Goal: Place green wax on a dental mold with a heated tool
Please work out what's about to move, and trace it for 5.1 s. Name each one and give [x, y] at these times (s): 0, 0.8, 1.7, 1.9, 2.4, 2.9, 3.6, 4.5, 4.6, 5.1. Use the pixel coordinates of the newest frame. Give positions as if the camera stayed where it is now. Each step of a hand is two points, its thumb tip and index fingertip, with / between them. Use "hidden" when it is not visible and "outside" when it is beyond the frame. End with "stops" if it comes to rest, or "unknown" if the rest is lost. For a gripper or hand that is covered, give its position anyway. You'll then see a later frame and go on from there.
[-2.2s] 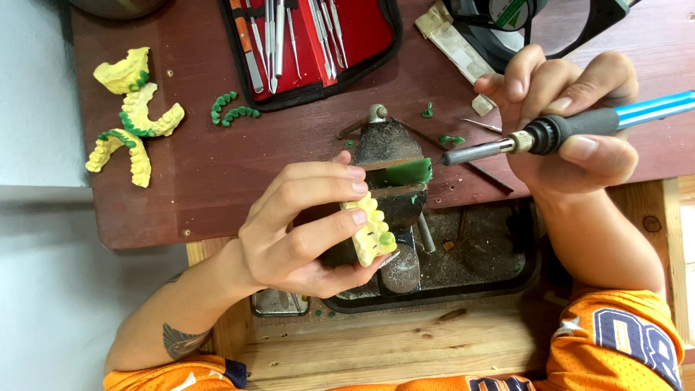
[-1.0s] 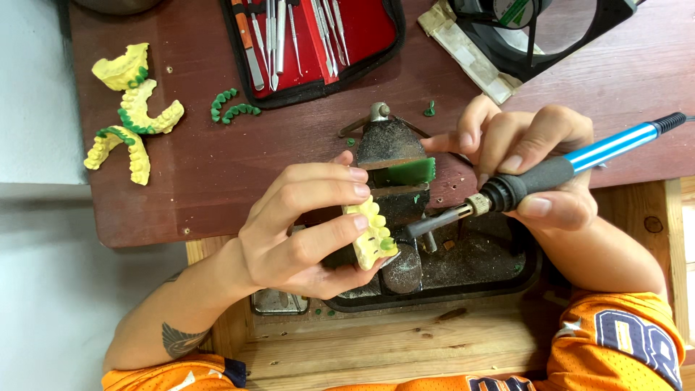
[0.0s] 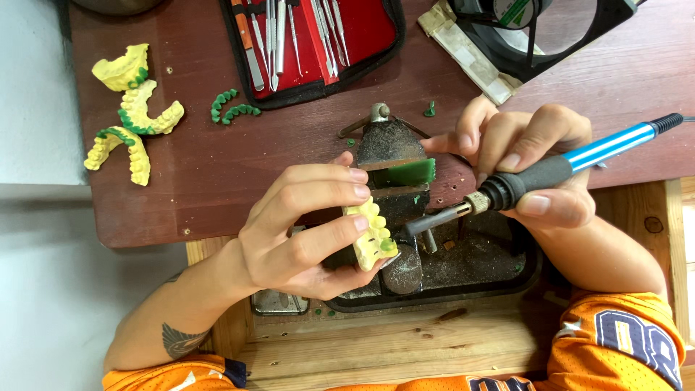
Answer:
blue soldering iron: [546, 174] [545, 174] [548, 174] [547, 174] [594, 143] [591, 123] stops
left hand: [382, 259]/[363, 224] [382, 261]/[362, 226] [383, 260]/[363, 225] [381, 263]/[364, 225] [386, 254]/[364, 218] [394, 251]/[367, 208] stops
right hand: [524, 207]/[517, 170] [525, 207]/[517, 171] [526, 207]/[519, 170] [525, 205]/[518, 169] [599, 168]/[592, 125] [587, 144]/[586, 104] [583, 139]/[573, 104] stops

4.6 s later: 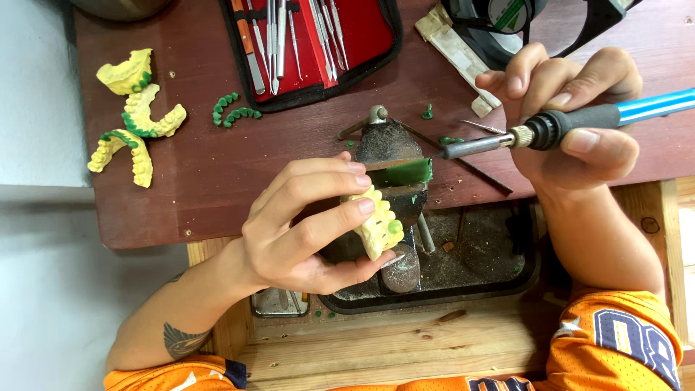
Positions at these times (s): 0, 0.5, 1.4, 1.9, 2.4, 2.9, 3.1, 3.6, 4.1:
blue soldering iron: [581, 122] [581, 122] [581, 120] [554, 178] stops
right hand: [573, 143]/[567, 105] [575, 142]/[569, 105] [575, 142]/[569, 105] [540, 208]/[530, 169] [527, 211]/[517, 173] [527, 207]/[521, 172] [526, 206]/[519, 171] [529, 206]/[521, 169] [532, 203]/[524, 168]

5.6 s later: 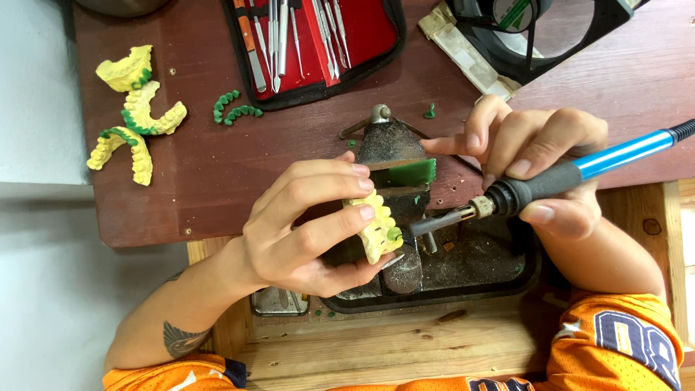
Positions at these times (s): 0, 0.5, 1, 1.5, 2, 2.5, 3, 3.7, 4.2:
blue soldering iron: [553, 179] [552, 179] [563, 178] [589, 131] [587, 130] [587, 129] [586, 129] [556, 179] [553, 180]
right hand: [534, 210]/[525, 172] [531, 209]/[522, 172] [548, 210]/[540, 170] [582, 153]/[581, 114] [579, 151]/[578, 113] [579, 151]/[578, 113] [579, 151]/[578, 113] [536, 209]/[527, 172] [529, 209]/[524, 173]

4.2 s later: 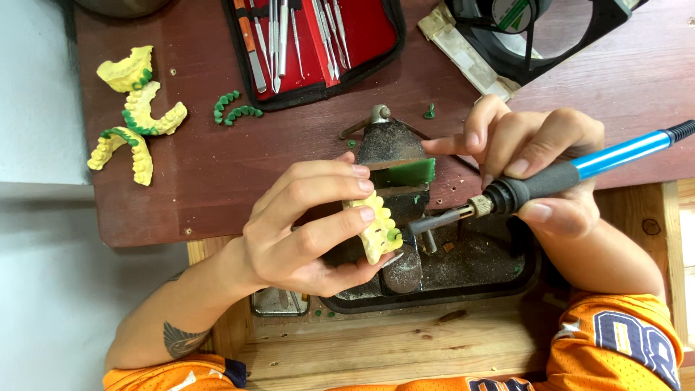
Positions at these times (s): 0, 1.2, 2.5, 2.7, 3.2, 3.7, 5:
yellow dental mold with a green wax spot: [377, 228] [376, 228] [376, 231] [375, 229] [377, 230] [378, 230] [323, 231]
blue soldering iron: [552, 179] [555, 176] hidden hidden outside outside [625, 130]
black fan on a taped base: [519, 32] [519, 32] [519, 32] [519, 32] [515, 19] [509, 22] [518, 27]
left hand: [389, 254]/[367, 216] [389, 254]/[367, 216] [395, 254]/[366, 219] [396, 251]/[366, 218] [396, 252]/[368, 217] [396, 254]/[368, 219] [311, 254]/[330, 184]
right hand: [529, 208]/[524, 172] [530, 206]/[530, 169] outside/[685, 15] [628, 13]/outside [594, 8]/outside [566, 7]/outside [609, 153]/[614, 112]

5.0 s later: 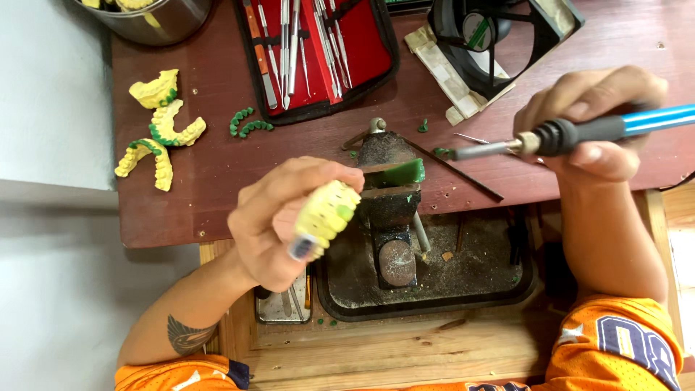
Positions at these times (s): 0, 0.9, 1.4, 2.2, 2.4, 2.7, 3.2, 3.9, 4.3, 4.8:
yellow dental mold with a green wax spot: [326, 215] [321, 197] [327, 193] [334, 196] [337, 211] [348, 207] [352, 221] [358, 223] [360, 229] [350, 227]
blue soldering iron: [586, 131] [571, 122] [566, 121] [563, 121] [562, 120] [563, 120] [564, 120] [573, 117] [529, 174] [530, 178]
left hand: [315, 235]/[332, 175] [223, 167]/[360, 148] [287, 180]/[333, 149] [341, 209]/[355, 150] [347, 221]/[357, 164] [338, 224]/[359, 146] [348, 261]/[351, 177] [351, 262]/[354, 177] [356, 271]/[353, 194] [343, 261]/[345, 196]
right hand: [575, 151]/[576, 116] [565, 135]/[557, 110] [557, 132]/[550, 110] [555, 132]/[549, 111] [555, 131]/[550, 110] [555, 133]/[550, 111] [554, 132]/[549, 111] [565, 131]/[559, 107] [518, 207]/[511, 163] [519, 208]/[516, 163]

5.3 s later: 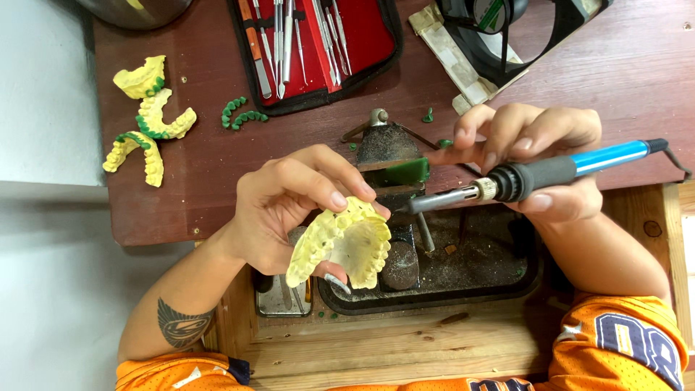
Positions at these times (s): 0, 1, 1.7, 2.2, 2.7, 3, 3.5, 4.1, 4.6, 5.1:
blue soldering iron: [545, 174] [547, 192] [547, 194] [551, 195] [549, 195] [551, 194] [570, 185] [579, 141] stops
left hand: [341, 280]/[341, 201] [351, 274]/[342, 227] [352, 274]/[343, 227] [354, 275]/[342, 227] [354, 273]/[342, 226] [351, 273]/[342, 226] [352, 279]/[347, 215] [332, 270]/[351, 189] [330, 262]/[347, 182] [337, 273]/[349, 190]
right hand: [525, 202]/[519, 160] [522, 223]/[524, 182] [521, 223]/[524, 183] [521, 222]/[526, 185] [520, 223]/[525, 186] [520, 224]/[526, 188] [551, 206]/[558, 169] [561, 168]/[567, 126] stops

